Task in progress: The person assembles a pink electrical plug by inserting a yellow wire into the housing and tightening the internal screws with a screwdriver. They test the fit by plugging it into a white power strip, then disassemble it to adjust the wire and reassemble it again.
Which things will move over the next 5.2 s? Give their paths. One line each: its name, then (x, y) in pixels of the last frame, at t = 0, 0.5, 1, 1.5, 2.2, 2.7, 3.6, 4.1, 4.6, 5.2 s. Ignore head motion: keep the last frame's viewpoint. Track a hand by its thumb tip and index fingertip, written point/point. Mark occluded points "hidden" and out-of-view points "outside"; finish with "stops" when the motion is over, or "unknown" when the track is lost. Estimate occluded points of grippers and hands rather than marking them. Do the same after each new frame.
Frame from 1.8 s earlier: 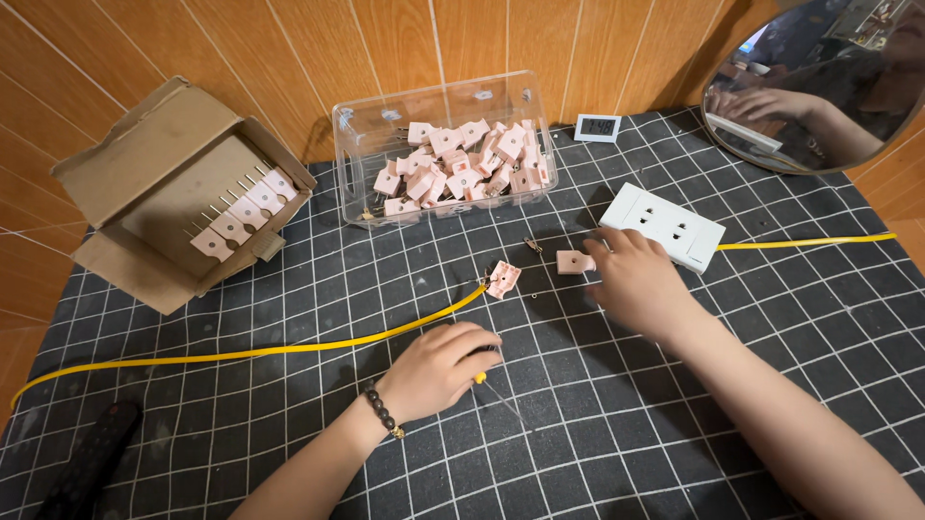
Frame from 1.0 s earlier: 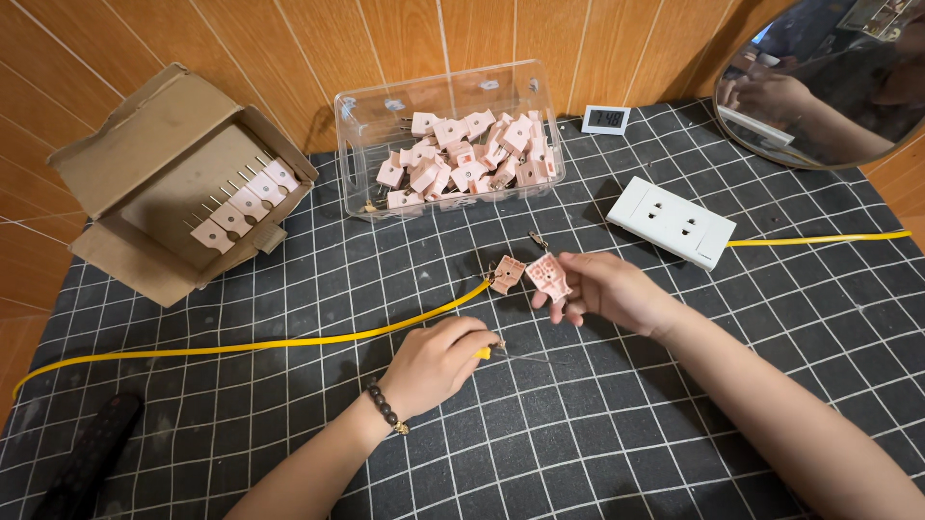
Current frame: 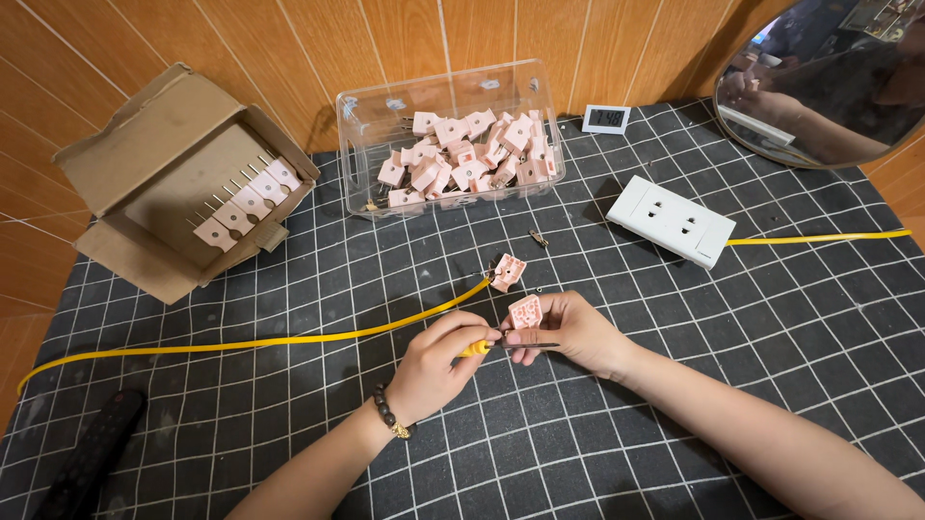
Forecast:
yellow-handled screwdriver: (488, 345) (484, 356) (493, 367) (491, 366) (455, 303) (472, 332) (473, 328) (469, 312) stops
pink plug housing base: (525, 312) (513, 338) (515, 353) (514, 357) (543, 279) stops
metal plug prong: (504, 334) (497, 339) (504, 350) (501, 350) (538, 267) stops
left hand: (485, 340)/(492, 338) (474, 336)/(487, 336) (482, 344)/(498, 351) (483, 343)/(498, 347) (457, 320)/(452, 286) (474, 338)/(473, 330) (474, 335)/(477, 325) (467, 322)/(473, 317) stops
right hand: (502, 341)/(503, 334) (499, 357)/(505, 364) (495, 368)/(511, 379) (493, 361)/(517, 383) (537, 283)/(525, 288) (538, 291)/(529, 269) (537, 287)/(531, 266) (541, 294)/(541, 280) stops

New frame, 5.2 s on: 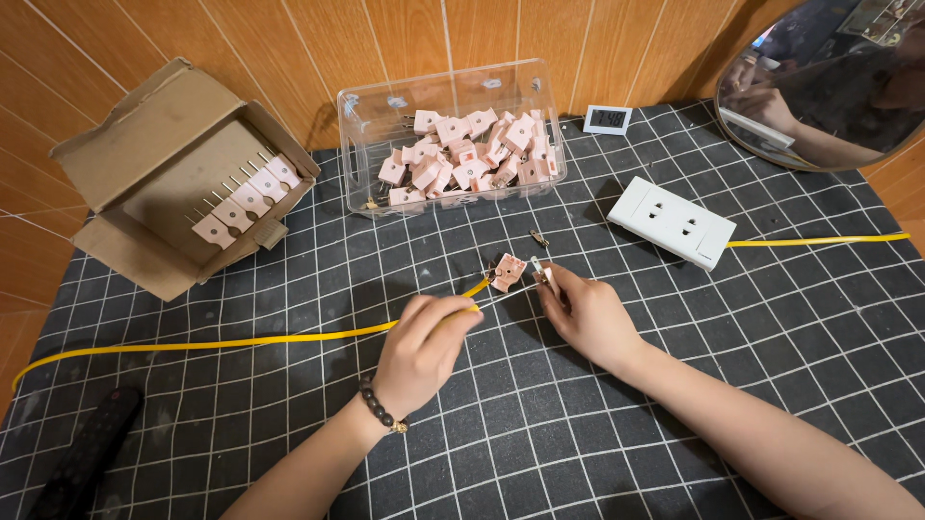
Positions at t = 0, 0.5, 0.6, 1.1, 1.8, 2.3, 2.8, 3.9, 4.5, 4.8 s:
yellow-handled screwdriver: (474, 308) (471, 314) (476, 306) (479, 307) (445, 287) (429, 322) (466, 348) (454, 374) (455, 385) (458, 386)
pink plug housing base: (548, 279) (548, 278) (548, 279) (547, 278) (576, 241) (547, 275) (530, 304) (516, 320) (514, 343) (513, 343)
yellow wire with stripped end: (254, 341) (254, 341) (254, 341) (254, 341) (232, 332) stops
metal plug prong: (538, 266) (538, 265) (538, 266) (537, 265) (583, 223) (549, 252) (527, 282) (512, 297) (503, 321) (500, 324)
metal plug prong: (539, 238) (539, 238) (539, 238) (539, 238) (535, 238) (494, 285) (489, 318) (489, 327) (496, 337) (496, 339)
left hand: (469, 322)/(482, 312) (460, 320)/(462, 289) (472, 324)/(486, 308) (473, 326)/(485, 307) (434, 287)/(446, 276) (451, 300)/(456, 278) (476, 322)/(483, 311) (471, 323)/(484, 320) (483, 335)/(494, 333) (484, 339)/(495, 336)
right hand: (543, 295)/(544, 281) (544, 292)/(545, 276) (543, 294)/(545, 279) (544, 293)/(548, 285) (579, 230)/(556, 238) (549, 260)/(528, 280) (531, 289)/(515, 315) (513, 313)/(505, 336) (505, 330)/(508, 362) (503, 337)/(508, 364)

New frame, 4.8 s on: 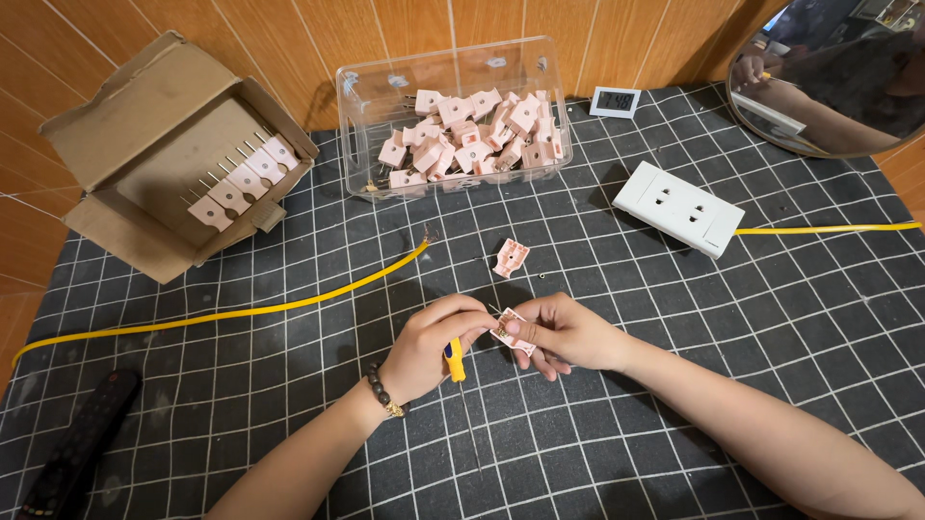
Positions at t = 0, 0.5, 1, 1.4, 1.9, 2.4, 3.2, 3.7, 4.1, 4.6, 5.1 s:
yellow-handled screwdriver: (458, 373) (459, 371) (443, 291) (467, 291) (468, 302) (470, 306) (473, 302) stops
pink plug housing base: (515, 331) (512, 334) (552, 266) (560, 260) (550, 263) stops
metal plug prong: (502, 311) (501, 314) (559, 246) (573, 236) (561, 249) (556, 254) stops
metal plug prong: (497, 326) (495, 324) (544, 250) (556, 236) (544, 247) (540, 252) stops
left hand: (486, 326)/(496, 323) (485, 325)/(496, 320) (463, 298)/(461, 273) (468, 303)/(469, 270) (467, 311)/(467, 292) (469, 310)/(467, 295) (469, 312)/(471, 293) (470, 307)/(484, 299) (474, 314)/(475, 291) (478, 312)/(490, 309) (471, 309)/(490, 306)
right hand: (504, 324)/(509, 352) (503, 337)/(508, 354) (543, 261)/(530, 267) (549, 253)/(544, 252) (536, 265)/(538, 256) (535, 267)/(538, 255) (540, 273)/(543, 262) stops

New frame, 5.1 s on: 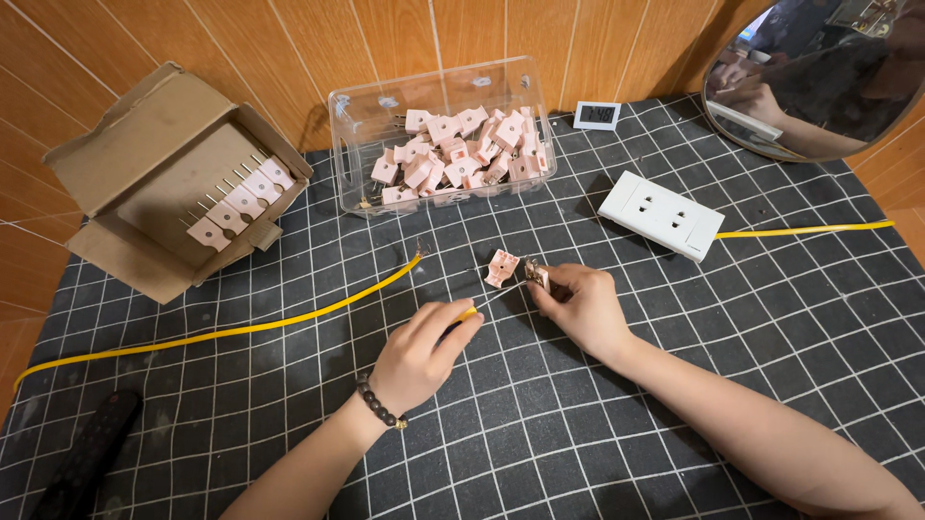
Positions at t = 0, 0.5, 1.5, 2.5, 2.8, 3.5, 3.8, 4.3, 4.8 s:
yellow-handled screwdriver: (468, 313) (437, 282) stops
pink plug housing base: (538, 276) (546, 266) (541, 273) (529, 298) (525, 298) (527, 294) (527, 293) (576, 240) (567, 240)
pink plug housing cover: (500, 267) (500, 267) (504, 280) (522, 297) (519, 297) (521, 293) (521, 292) (573, 238) (565, 237)
metal plug prong: (541, 264) (558, 246) (552, 249) (535, 264) hidden hidden hidden (587, 215) (582, 213)
metal plug prong: (529, 264) (544, 244) (539, 248) (521, 263) hidden hidden hidden (573, 212) (569, 208)
left hand: (464, 320)/(483, 317) (426, 303)/(440, 294) (502, 296)/(503, 291) (529, 326)/(521, 285) (525, 317)/(520, 284) (522, 316)/(524, 285) (522, 317)/(524, 284) (517, 297)/(520, 287) (529, 295)/(528, 292)
right hand: (533, 285)/(534, 275) (535, 264)/(535, 255) (538, 269)/(532, 260) (523, 286)/(510, 281) (539, 280)/(506, 283) (512, 308)/(504, 286) (506, 305)/(500, 286) (563, 240)/(558, 239) (556, 240)/(559, 238)

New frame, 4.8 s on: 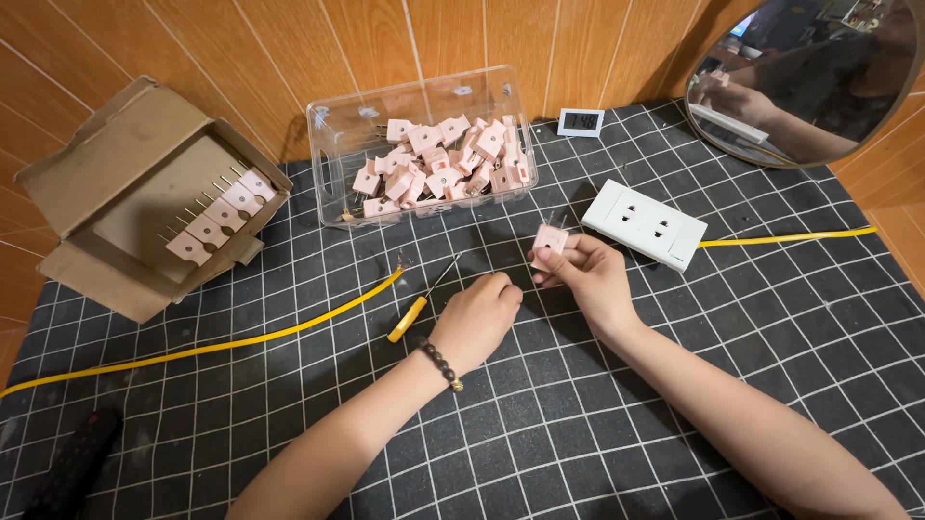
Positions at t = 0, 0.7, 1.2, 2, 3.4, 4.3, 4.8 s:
yellow-handled screwdriver: (419, 303) (419, 303) hidden hidden hidden (428, 276) (443, 314)
pink plug housing base: (549, 248) (504, 296) (508, 289) (530, 265) (510, 287) (556, 237) (553, 245)
pink plug housing cover: (548, 246) (501, 295) (506, 288) (530, 262) (509, 289) (554, 238) (550, 248)
metal plug prong: (564, 221) (501, 265) (516, 255) (539, 239) (515, 263) (563, 214) (560, 218)
metal plug prong: (551, 217) (488, 270) (503, 257) (526, 238) (501, 264) (550, 212) (545, 218)
left hand: (513, 304)/(512, 300) (493, 294)/(484, 276) (493, 295)/(482, 259) (447, 302)/(450, 297) (475, 301)/(465, 278) (434, 280)/(431, 260) (463, 310)/(465, 290)
right hand: (538, 249)/(541, 246) (502, 309)/(495, 278) (501, 302)/(498, 284) (526, 273)/(524, 266) (498, 313)/(506, 289) (542, 248)/(548, 241) (539, 264)/(545, 250)

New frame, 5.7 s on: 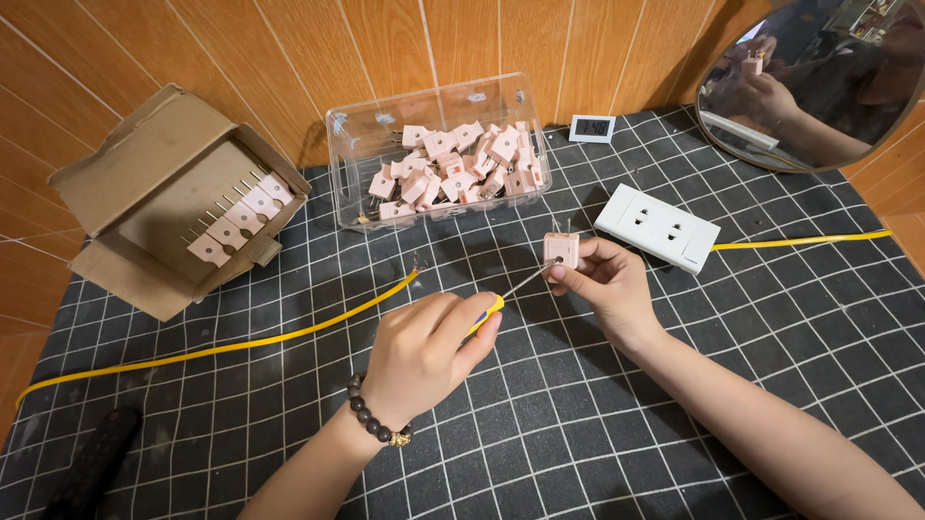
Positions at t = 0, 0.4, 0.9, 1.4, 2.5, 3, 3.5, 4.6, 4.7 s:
yellow-handled screwdriver: (493, 306) (496, 302) (498, 303) (493, 304) (496, 305) (502, 307) (496, 303) (502, 313) (505, 322)
pink plug housing base: (564, 251) (558, 259) (557, 261) (561, 259) (562, 259) (562, 259) (561, 257) (599, 259) (599, 257)
pink plug housing cover: (559, 254) (549, 261) (548, 262) (552, 260) (553, 260) (553, 260) (552, 259) (588, 260) (588, 259)
metal plug prong: (569, 227) (553, 236) (552, 236) (555, 232) (556, 232) (555, 232) (554, 230) (585, 224) (580, 222)
metal plug prong: (555, 227) (543, 236) (541, 236) (545, 234) (544, 233) (544, 233) (544, 232) (575, 224) (573, 222)
left hand: (496, 314)/(497, 303) (496, 314)/(504, 305) (499, 313)/(511, 310) (504, 318)/(488, 278) (512, 326)/(497, 283) (504, 312)/(513, 312) (496, 311)/(497, 279) (500, 326)/(510, 301) (508, 338)/(514, 306)
right hand: (550, 270)/(556, 260) (546, 279)/(560, 265) (548, 278)/(563, 263) (549, 272)/(562, 270) (551, 271)/(564, 270) (549, 272)/(562, 269) (549, 272)/(564, 260) (586, 272)/(604, 264) (587, 271)/(605, 264)

